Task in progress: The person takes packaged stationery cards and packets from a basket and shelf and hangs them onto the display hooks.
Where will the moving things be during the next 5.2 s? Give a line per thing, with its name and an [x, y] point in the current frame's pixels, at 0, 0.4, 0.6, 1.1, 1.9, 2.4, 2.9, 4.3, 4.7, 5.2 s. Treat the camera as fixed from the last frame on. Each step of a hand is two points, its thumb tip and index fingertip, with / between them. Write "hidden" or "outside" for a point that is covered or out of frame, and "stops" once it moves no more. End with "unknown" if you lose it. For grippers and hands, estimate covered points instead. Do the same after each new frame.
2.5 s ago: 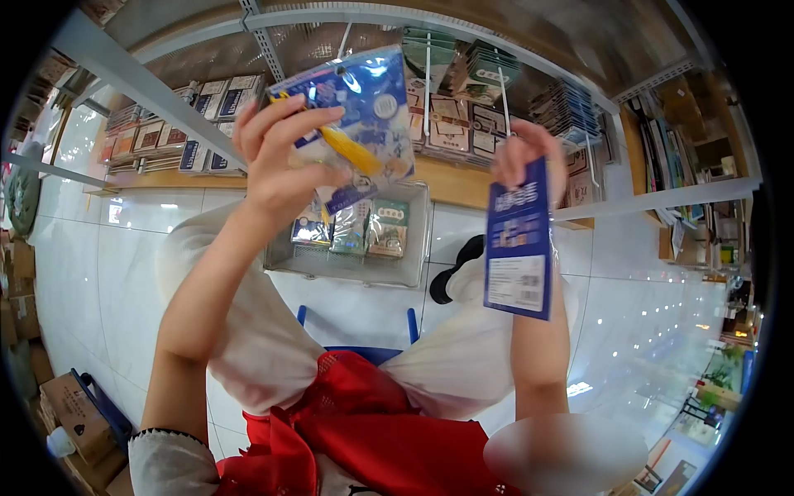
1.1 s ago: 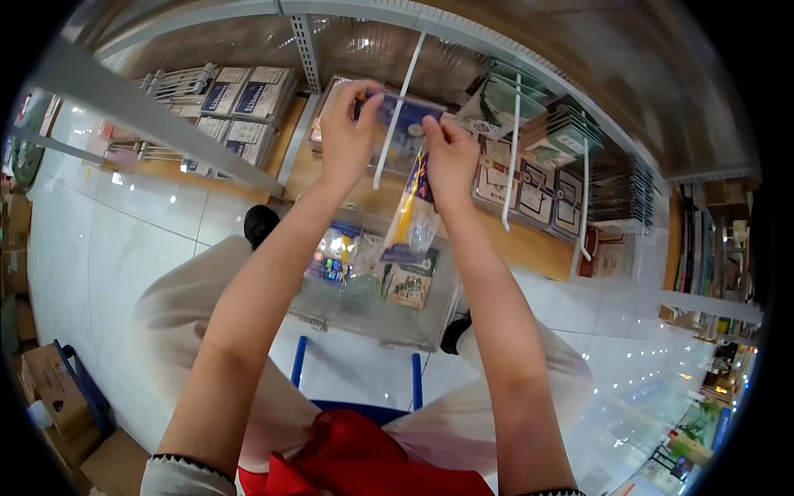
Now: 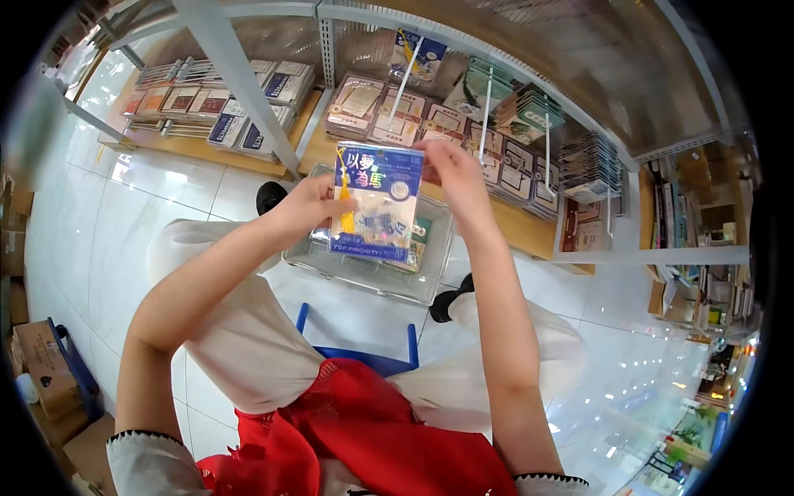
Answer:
blue packet with yellow tassel: [375, 203] [383, 189] [380, 167] [404, 96] [415, 59] stops
green and cream card packet: [418, 244] [418, 244] [418, 244] [418, 244] [418, 244] [416, 240] [472, 227] [543, 215] [553, 220] [558, 216]
green and cream card packet with square charm: hidden hidden hidden hidden hidden hidden hidden [440, 212] [493, 258] [501, 257]
left hand: [355, 206]/[360, 199] [354, 148]/[355, 131] [356, 130]/[355, 120] [383, 66]/[382, 61] [383, 222]/[378, 224] [410, 254]/[405, 246] [451, 240]/[450, 229] [462, 170]/[472, 166] [529, 221]/[542, 192] [518, 224]/[536, 196]
right hand: [427, 145]/[415, 149] [423, 161]/[424, 156] [417, 145]/[420, 143] [434, 76]/[437, 77] [448, 198]/[454, 187] [468, 234]/[472, 223] [520, 216]/[526, 199] [554, 200]/[565, 183] [549, 216]/[559, 200] [554, 210]/[560, 195]

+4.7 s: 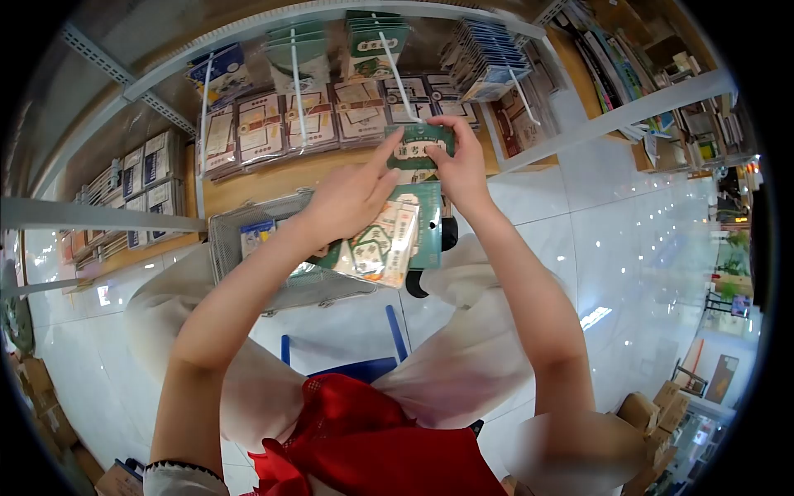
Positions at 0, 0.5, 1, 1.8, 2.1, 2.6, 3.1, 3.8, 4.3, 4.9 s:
green and cream card packet: [417, 159] [424, 149] [379, 72] [365, 52] stops
green and cream card packet with square charm: [368, 242] [384, 238] [385, 177] [335, 252] [311, 200] [219, 111] [252, 172] [307, 206] [305, 199] [413, 172]
green and cream card packet with house charm: [422, 226] [427, 225] [425, 136] [382, 217] [374, 183] [360, 125] [382, 197] hidden hidden [252, 244]
left hand: [392, 176]/[395, 130] [393, 180]/[398, 135] [382, 109]/[372, 91] [341, 188]/[335, 197] [244, 182]/[219, 156] [164, 138]/[176, 132] [181, 144]/[200, 138] [253, 177]/[272, 176] [261, 179]/[268, 163] [258, 175]/[268, 150]
right hand: [431, 147]/[433, 122] [434, 138]/[431, 116] [393, 64]/[395, 47] [381, 211]/[389, 211] [349, 215]/[349, 196] [390, 149]/[400, 123] [380, 136]/[375, 146] [349, 158]/[338, 158] [325, 177]/[324, 175] [437, 140]/[429, 127]

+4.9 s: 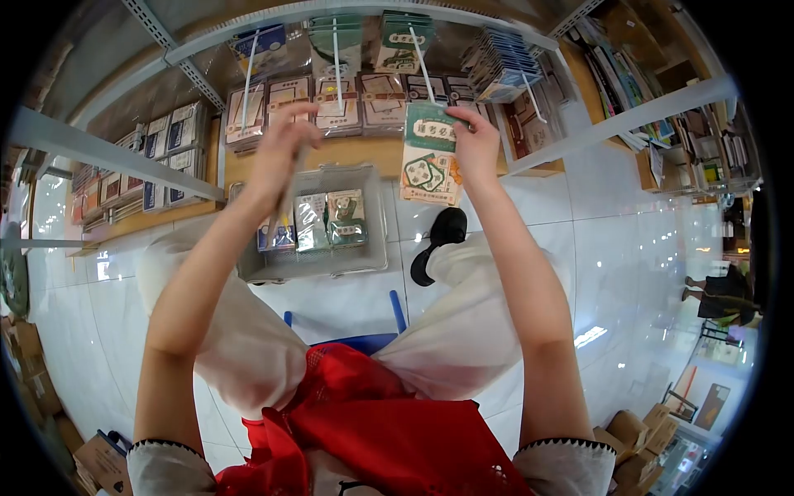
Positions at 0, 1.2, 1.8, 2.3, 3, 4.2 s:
green and cream card packet with square charm: [432, 154] [401, 51] stops
green and cream card packet with house charm: [284, 192] [370, 151] [370, 244] [363, 227] [366, 217] [418, 130]
left hand: [300, 131]/[311, 112] [369, 102]/[373, 104] [332, 170]/[351, 181] [313, 161]/[338, 173] [309, 147]/[338, 165] [403, 147]/[409, 132]
right hand: [456, 124]/[450, 112] [449, 63]/[445, 57] [406, 181]/[387, 181] [398, 157]/[371, 165] [406, 144]/[371, 148] [437, 104]/[438, 98]

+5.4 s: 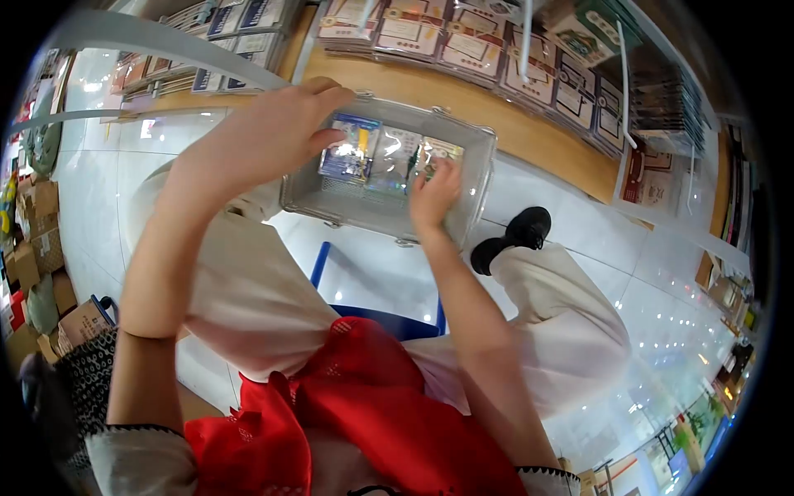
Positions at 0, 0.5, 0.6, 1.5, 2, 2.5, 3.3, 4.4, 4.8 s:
blue packet with yellow tassel: [351, 149] [379, 143] [387, 141] [530, 126] [612, 98] [642, 154] [688, 124] [527, 222] [511, 248]
bunch of blue tassel packets: hidden hidden hidden [463, 95] [490, 71] [452, 20] [439, 26] [459, 145] [417, 192]
left hand: [331, 138]/[342, 103] [286, 134]/[293, 101] [287, 132]/[293, 98] [491, 47]/[520, 98] [460, 35]/[473, 42] outside outside [447, 87]/[452, 74] [453, 175]/[430, 147]
right hand: [421, 174]/[438, 157] [329, 150]/[353, 145] [324, 146]/[338, 147] [541, 185]/[544, 137] [630, 150]/[627, 139] [686, 191]/[692, 176] [712, 206]/[714, 174] [623, 186]/[609, 162] [549, 214]/[552, 199]

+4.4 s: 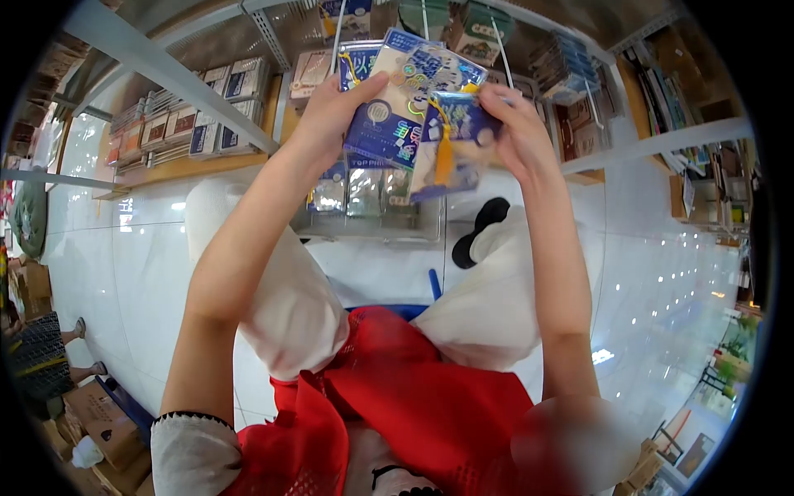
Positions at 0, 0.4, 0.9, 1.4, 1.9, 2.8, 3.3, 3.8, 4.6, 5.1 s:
blue packet with yellow tassel: [453, 145] [450, 161] [456, 129] [461, 119] [441, 198] [460, 188] [435, 196] [415, 241] [430, 224] [414, 230]
bunch of blue tassel packets: [397, 105] [384, 139] [354, 89] [366, 89] [428, 112] [432, 128] [407, 127] [382, 166] [361, 195] [354, 182]
left hand: [383, 77]/[386, 78] [397, 117]/[385, 118] [315, 70]/[345, 68] [360, 80]/[357, 77] [222, 128]/[236, 102] unknown
right hand: [483, 92]/[476, 89] [452, 120]/[454, 118] [512, 90]/[496, 83] [500, 82]/[489, 80] [446, 133]/[441, 129] [462, 131]/[448, 132] [437, 142]/[427, 143] [408, 195]/[404, 189] [413, 175]/[423, 167] [400, 182]/[411, 182]

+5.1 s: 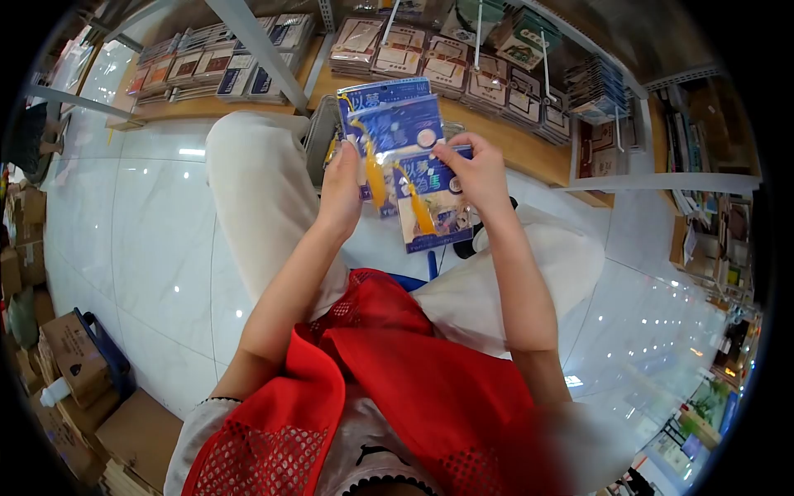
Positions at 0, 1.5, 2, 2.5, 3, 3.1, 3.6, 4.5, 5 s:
blue packet with yellow tassel: [435, 198] [482, 151] [389, 73] [389, 9] outside stops
bunch of blue tassel packets: [391, 139] [342, 32] [325, 107] [342, 66] [349, 124] [359, 119] [436, 117] [472, 50] outside
blue packet with yellow tassel: hidden hidden hidden hidden hidden hidden [451, 48] [569, 84] [518, 90]
left hand: [347, 142]/[373, 137] [301, 34]/[314, 7] [350, 55]/[365, 38] [367, 34]/[375, 13] [397, 93]/[365, 99] [404, 76]/[378, 91] [405, 41]/[417, 58] [437, 39]/[450, 51] outside
right hand: [435, 147]/[444, 151] [523, 129]/[519, 124] [402, 53]/[397, 47] [411, 9]/[408, 6] [425, 43]/[418, 45] [442, 58]/[424, 63] [442, 124]/[456, 101] [581, 96]/[573, 85] [545, 86]/[541, 69]

